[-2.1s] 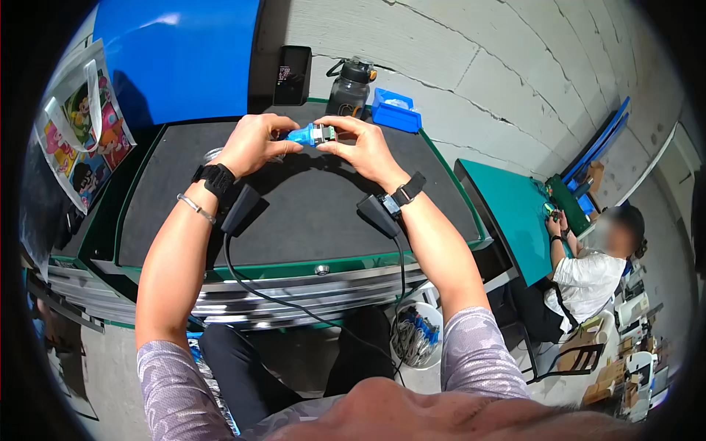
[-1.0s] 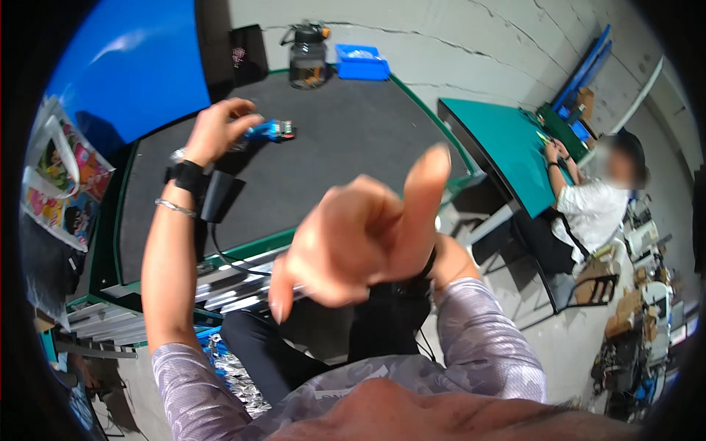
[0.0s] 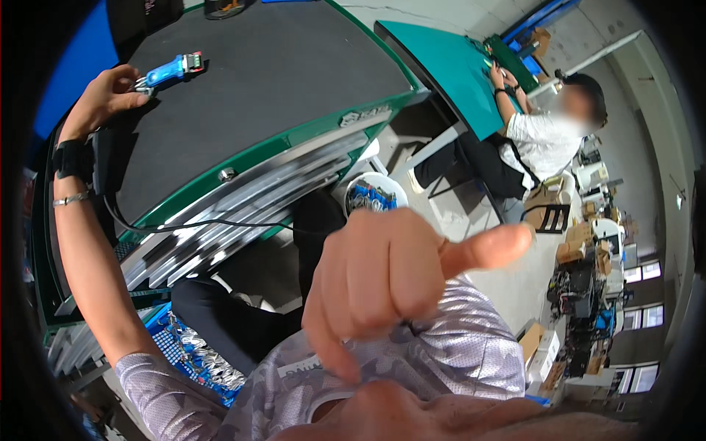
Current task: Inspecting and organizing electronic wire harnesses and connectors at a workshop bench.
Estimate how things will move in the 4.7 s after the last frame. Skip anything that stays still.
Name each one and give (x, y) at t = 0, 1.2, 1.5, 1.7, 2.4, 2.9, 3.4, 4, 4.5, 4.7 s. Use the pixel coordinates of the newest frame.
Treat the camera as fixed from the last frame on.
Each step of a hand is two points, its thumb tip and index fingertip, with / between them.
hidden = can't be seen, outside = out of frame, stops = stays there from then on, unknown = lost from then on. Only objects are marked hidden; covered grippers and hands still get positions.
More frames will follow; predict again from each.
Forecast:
coiled silver cable with blue connector: (149, 80) (96, 400) (164, 413) (200, 396) hidden hidden hidden hidden hidden hidden
coiled silver cable with blue connector: hidden hidden hidden hidden hidden (401, 199) (462, 49) outside (185, 42) (197, 25)
left hand: (146, 101)/(137, 81) (83, 327)/(81, 320) (160, 419)/(162, 415) (184, 400)/(198, 398) (147, 379)/(142, 370) (155, 300)/(155, 292) (244, 67)/(254, 62) (190, 16)/outside (173, 72)/(168, 52) (180, 63)/(177, 56)
right hand: (514, 205)/(417, 292) (360, 232)/(370, 229) (363, 229)/(366, 221) (370, 229)/(373, 225) (363, 239)/(368, 230) (412, 198)/(407, 203) (442, 104)/(447, 106) outside outside outside

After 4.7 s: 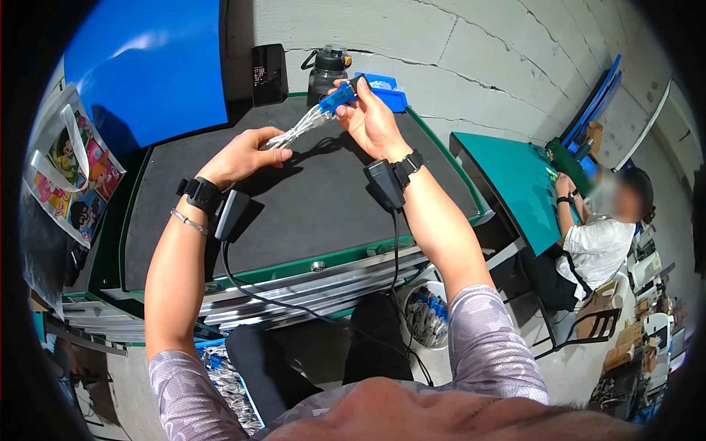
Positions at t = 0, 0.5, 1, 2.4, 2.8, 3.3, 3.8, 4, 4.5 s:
coiled silver cable with blue connector: (307, 122) (309, 120) (318, 116) (326, 107) (320, 120) (309, 129) (294, 140) (289, 139) (288, 131)
left hand: (290, 154)/(286, 144) (302, 143)/(299, 122) (289, 121)/(302, 137) (298, 131)/(300, 111) (308, 150)/(305, 136) (302, 132)/(302, 120) (289, 121)/(306, 131) (281, 122)/(299, 130) (287, 115)/(299, 134)
right hand: (366, 81)/(339, 83) (330, 102)/(313, 113) (340, 96)/(327, 107) (332, 106)/(324, 102) (309, 129)/(309, 127) (297, 146)/(295, 136) (292, 152)/(299, 153) (298, 140)/(300, 144) (349, 90)/(323, 87)

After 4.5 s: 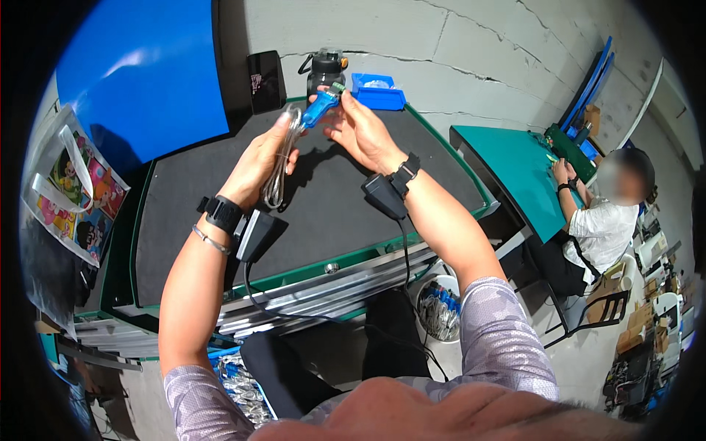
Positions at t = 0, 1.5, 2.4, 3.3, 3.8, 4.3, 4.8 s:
left hand: (289, 121)/(302, 139) (310, 142)/(294, 131) (310, 143)/(293, 130) (310, 146)/(297, 137) (309, 146)/(291, 138) stops
right hand: (348, 92)/(322, 90) (368, 90)/(342, 87) (350, 106)/(324, 97) (341, 115)/(322, 103) (350, 97)/(322, 99) (345, 102)/(317, 106) (355, 93)/(313, 104)

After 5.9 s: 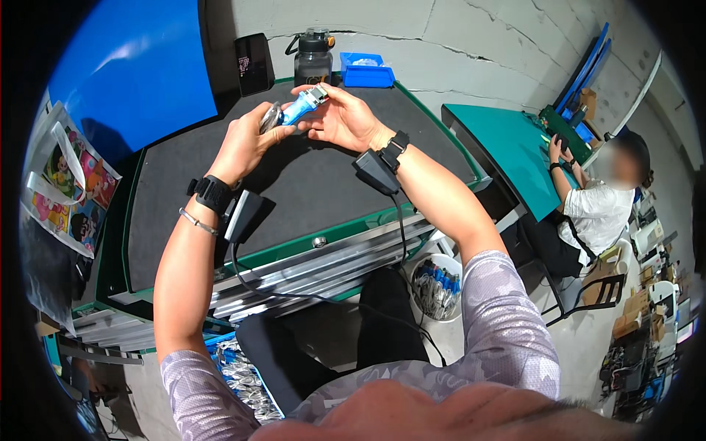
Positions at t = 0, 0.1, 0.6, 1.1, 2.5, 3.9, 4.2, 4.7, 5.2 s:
coiled silver cable with blue connector: (275, 118) (276, 117) (276, 120) (279, 126) (285, 120) (199, 422) (262, 434) hidden hidden
left hand: (293, 130)/(279, 119) (292, 129)/(278, 117) (277, 118)/(280, 139) (279, 119)/(280, 140) (282, 141)/(275, 123) (203, 419)/(215, 425) (269, 426)/(279, 428) (277, 421)/(281, 417) (227, 383)/(232, 379)
right hand: (325, 83)/(296, 92) (324, 85)/(296, 93) (344, 69)/(313, 79) (336, 74)/(318, 89) (325, 83)/(305, 96) (326, 94)/(323, 96) (336, 93)/(329, 96) (337, 89)/(328, 88) (485, 195)/(479, 184)

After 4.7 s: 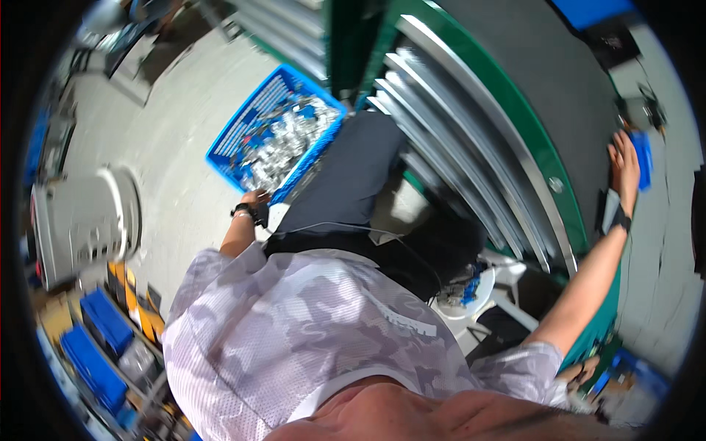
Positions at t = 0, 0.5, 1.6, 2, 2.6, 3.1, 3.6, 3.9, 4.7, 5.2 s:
coiled silver cable with blue connector and black tie: hidden hidden hidden (455, 279) (556, 343) (619, 189) (645, 128) (625, 92) (618, 112) (625, 113)
coiled silver cable with blue connector: hidden hidden hidden hidden (548, 346) (619, 201) (635, 179) stops
left hand: (260, 189)/(266, 190) (275, 124)/(280, 126) (300, 60)/(307, 54) (376, 86)/(380, 85) (507, 390)/(520, 395) (499, 386)/(509, 385) (632, 111)/(613, 116) (637, 93)/(635, 98) (608, 124)/(616, 93) (601, 113)/(604, 98)
right hand: (629, 143)/(623, 131) (586, 310)/(592, 301) (444, 257)/(446, 267) (459, 278)/(454, 277) (542, 354)/(538, 351) (614, 212)/(617, 210) (654, 163)/(648, 157) (610, 107)/(602, 94) (653, 143)/(644, 125) (657, 149)/(644, 130)

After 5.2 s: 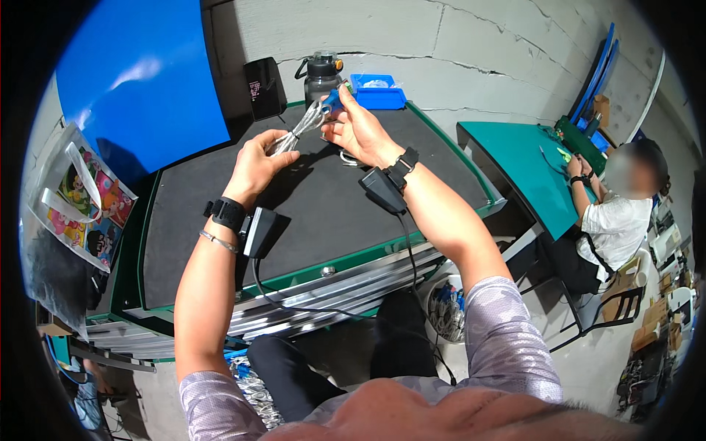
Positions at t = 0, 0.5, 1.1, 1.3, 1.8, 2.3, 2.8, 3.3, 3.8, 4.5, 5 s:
coiled silver cable with blue connector and black tie: (306, 123) (310, 116) (306, 127) (308, 123) (308, 128) (305, 135) (302, 133) (302, 139) (296, 134) (311, 131) (313, 127)
left hand: (299, 158)/(291, 142) (287, 129)/(286, 123) (301, 157)/(291, 130) (299, 147)/(295, 137) (302, 141)/(310, 152) (309, 156)/(308, 153) (304, 163)/(294, 148) (309, 153)/(305, 154) (299, 153)/(293, 151) (315, 147)/(305, 156) (320, 143)/(312, 153)
right hand: (346, 88)/(327, 101) (330, 106)/(320, 101) (325, 107)/(309, 111) (325, 109)/(311, 110) (322, 113)/(310, 113) (337, 95)/(312, 110) (326, 106)/(317, 118) (319, 117)/(306, 113) (335, 100)/(317, 105) (348, 96)/(336, 102) (351, 94)/(340, 97)

